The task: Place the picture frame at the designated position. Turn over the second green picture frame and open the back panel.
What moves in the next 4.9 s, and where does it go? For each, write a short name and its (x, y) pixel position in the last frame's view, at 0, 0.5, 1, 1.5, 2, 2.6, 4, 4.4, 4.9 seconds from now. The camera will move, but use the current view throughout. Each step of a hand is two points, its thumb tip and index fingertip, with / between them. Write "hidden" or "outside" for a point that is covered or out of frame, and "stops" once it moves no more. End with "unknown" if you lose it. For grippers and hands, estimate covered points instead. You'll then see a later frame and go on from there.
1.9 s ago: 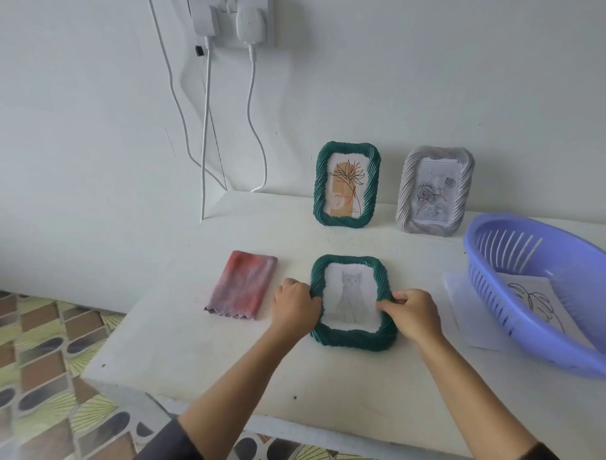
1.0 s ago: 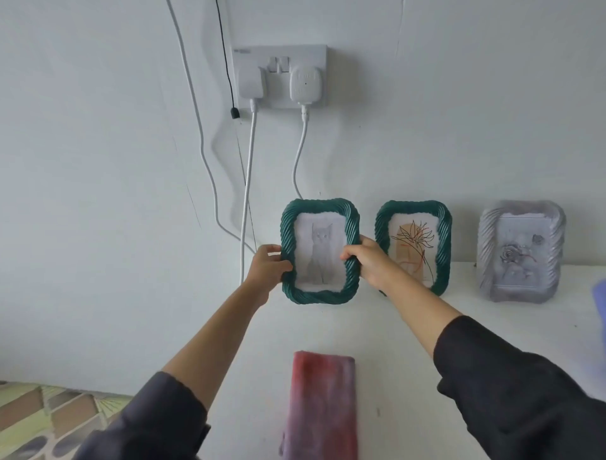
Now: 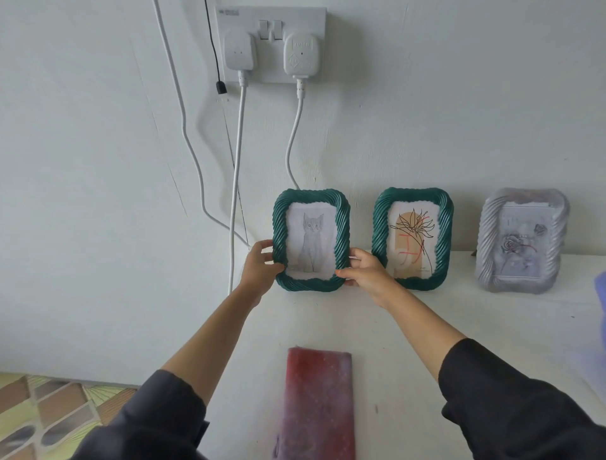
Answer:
green twisted-border picture frame: (412, 238) (412, 238) (412, 238) (410, 239) (439, 266) (567, 397) (476, 417) stops
brown cardboard back panel: hidden hidden hidden hidden hidden outside (510, 437) stops
paper with orange flower drawing: (412, 239) (412, 239) (412, 239) (411, 239) (439, 266) (562, 399) hidden hidden hidden
left hand: (280, 269)/(275, 245) (282, 270)/(274, 247) (291, 233)/(293, 211) (393, 269)/(378, 215) (397, 276)/(398, 237) (484, 331)/(458, 313) (422, 352)/(416, 333) (433, 355)/(432, 352) (434, 345)/(432, 346)
right hand: (334, 274)/(333, 257) (335, 276)/(337, 257) (378, 265)/(383, 244) (439, 258)/(457, 212) (486, 280)/(495, 235) (573, 367)/(554, 329) (533, 370)/(517, 357) (512, 364)/(503, 360) (504, 359)/(521, 364)

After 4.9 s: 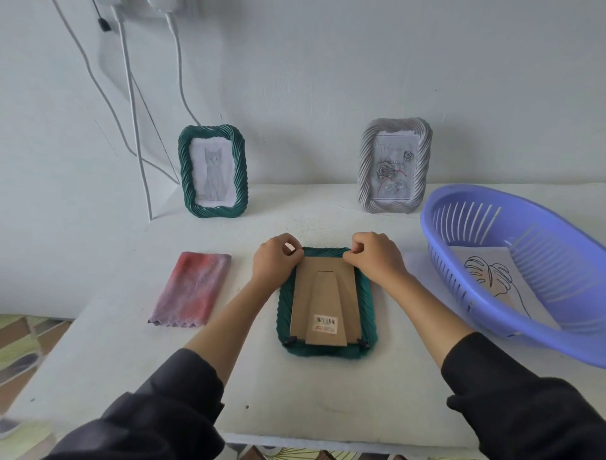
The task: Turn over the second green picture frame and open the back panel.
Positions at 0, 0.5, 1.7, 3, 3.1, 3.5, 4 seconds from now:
brown cardboard back panel: (326, 301) (326, 301) (326, 301) (330, 295) (330, 295) (331, 293) (308, 271)
left hand: (300, 249)/(299, 250) (301, 270)/(300, 268) (301, 353)/(299, 348) (296, 283)/(301, 283) (296, 282)/(302, 282) (310, 287)/(302, 277) (277, 273)/(278, 255)
right hand: (350, 256)/(358, 258) (356, 282)/(352, 281) (351, 358)/(355, 349) (357, 296)/(359, 279) stops

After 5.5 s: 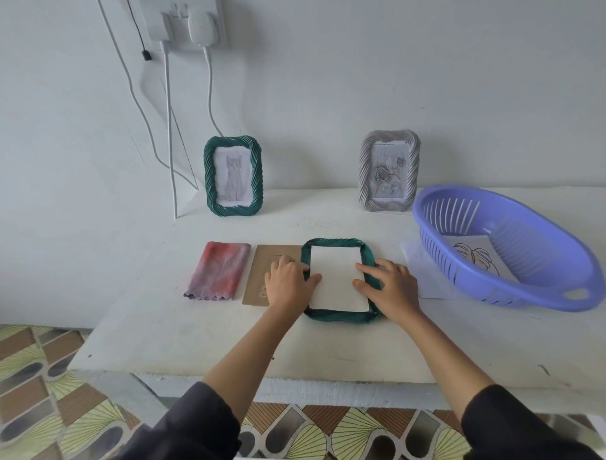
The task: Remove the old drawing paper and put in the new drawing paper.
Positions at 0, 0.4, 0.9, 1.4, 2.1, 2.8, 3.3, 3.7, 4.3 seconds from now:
paper with orange flower drawing: (337, 279) (335, 276) (370, 246) (437, 265) (446, 280) (436, 282) (436, 282) (436, 282) hidden
paper with monstera leaf drawing: (478, 258) (478, 258) (478, 258) (478, 258) (478, 258) (476, 257) (494, 252) (463, 196) (355, 257)
purple plastic basket: (507, 248) (507, 248) (504, 243) (512, 241) (500, 244) (491, 245) (490, 245) (506, 248) (506, 248)
left hand: (318, 271)/(307, 264) (314, 272)/(308, 265) (337, 246)/(335, 242) (395, 264)/(396, 255) (413, 264)/(413, 271) (442, 226)/(426, 214) (445, 219)/(430, 211) (458, 197)/(463, 217) (336, 246)/(332, 256)
right hand: (353, 281)/(355, 264) (357, 272)/(355, 262) (438, 258)/(444, 230) (460, 239)/(457, 213) (438, 259)/(432, 229) (490, 281)/(511, 274) (518, 249)/(527, 249) (462, 203)/(466, 214) (367, 258)/(373, 240)

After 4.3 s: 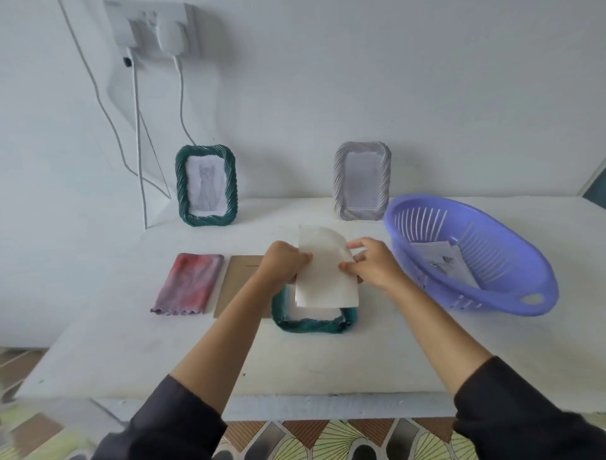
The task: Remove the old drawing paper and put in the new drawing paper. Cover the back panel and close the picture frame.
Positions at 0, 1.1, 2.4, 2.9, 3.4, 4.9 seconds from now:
green twisted-border picture frame: (314, 305) (312, 289) stops
brown cardboard back panel: (239, 283) (251, 287) (244, 256) (314, 283) (315, 285) (315, 289)
paper with monstera leaf drawing: (325, 268) (305, 288) (301, 299) (301, 299) (301, 299) hidden
left hand: (309, 256)/(305, 266) (247, 271)/(254, 268) (247, 249)/(224, 226) (316, 273)/(291, 261) (317, 275)/(298, 268) (317, 278)/(297, 271)
right hand: (339, 268)/(346, 249) (325, 295)/(330, 275) (327, 276)/(333, 250) (333, 279)/(328, 265) (336, 281)/(325, 280) (339, 271)/(339, 269)

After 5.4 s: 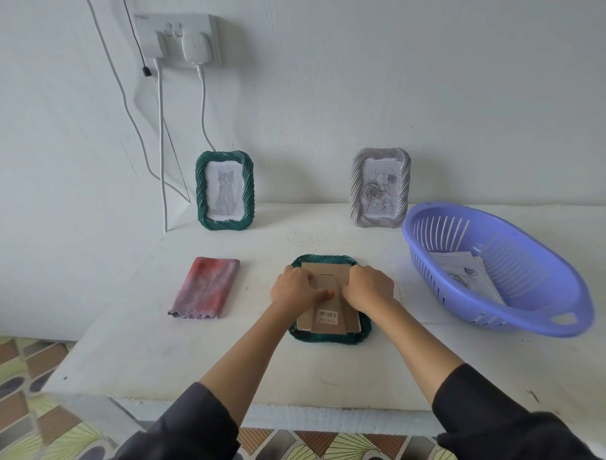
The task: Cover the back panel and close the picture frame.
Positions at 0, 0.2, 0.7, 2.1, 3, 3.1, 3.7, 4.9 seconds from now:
left hand: (333, 286)/(313, 277) (331, 286)/(312, 276) (303, 300)/(301, 305) (299, 314)/(299, 300) (305, 326)/(303, 324) (304, 325)/(302, 325) (302, 331)/(303, 325) (302, 328)/(299, 329)
right hand: (350, 278)/(352, 279) (348, 280)/(352, 286) (370, 314)/(370, 320) (347, 325)/(358, 324) (347, 325)/(364, 334) (348, 325)/(361, 335) (351, 326)/(362, 336) (341, 328)/(337, 322)

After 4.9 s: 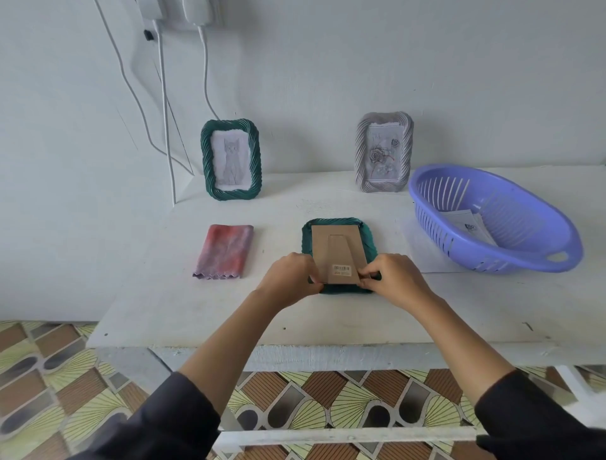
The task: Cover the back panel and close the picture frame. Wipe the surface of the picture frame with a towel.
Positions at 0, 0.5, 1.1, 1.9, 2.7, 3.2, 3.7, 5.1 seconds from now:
green twisted-border picture frame: (340, 255) (340, 256) (341, 256) (340, 262) (340, 260) (339, 260) (345, 249) (323, 254)
left hand: (321, 282)/(317, 284) (318, 280)/(317, 283) (320, 275)/(321, 275) (317, 225)/(316, 219) (318, 227)/(316, 222) (306, 222)/(307, 218) (302, 231)/(306, 227) (285, 225)/(277, 215)
right hand: (356, 281)/(351, 276) (361, 283)/(352, 273) (360, 281)/(355, 273) (353, 228)/(355, 219) (355, 227)/(360, 228) (359, 224)/(360, 213) (376, 230)/(373, 217) (348, 236)/(352, 220)

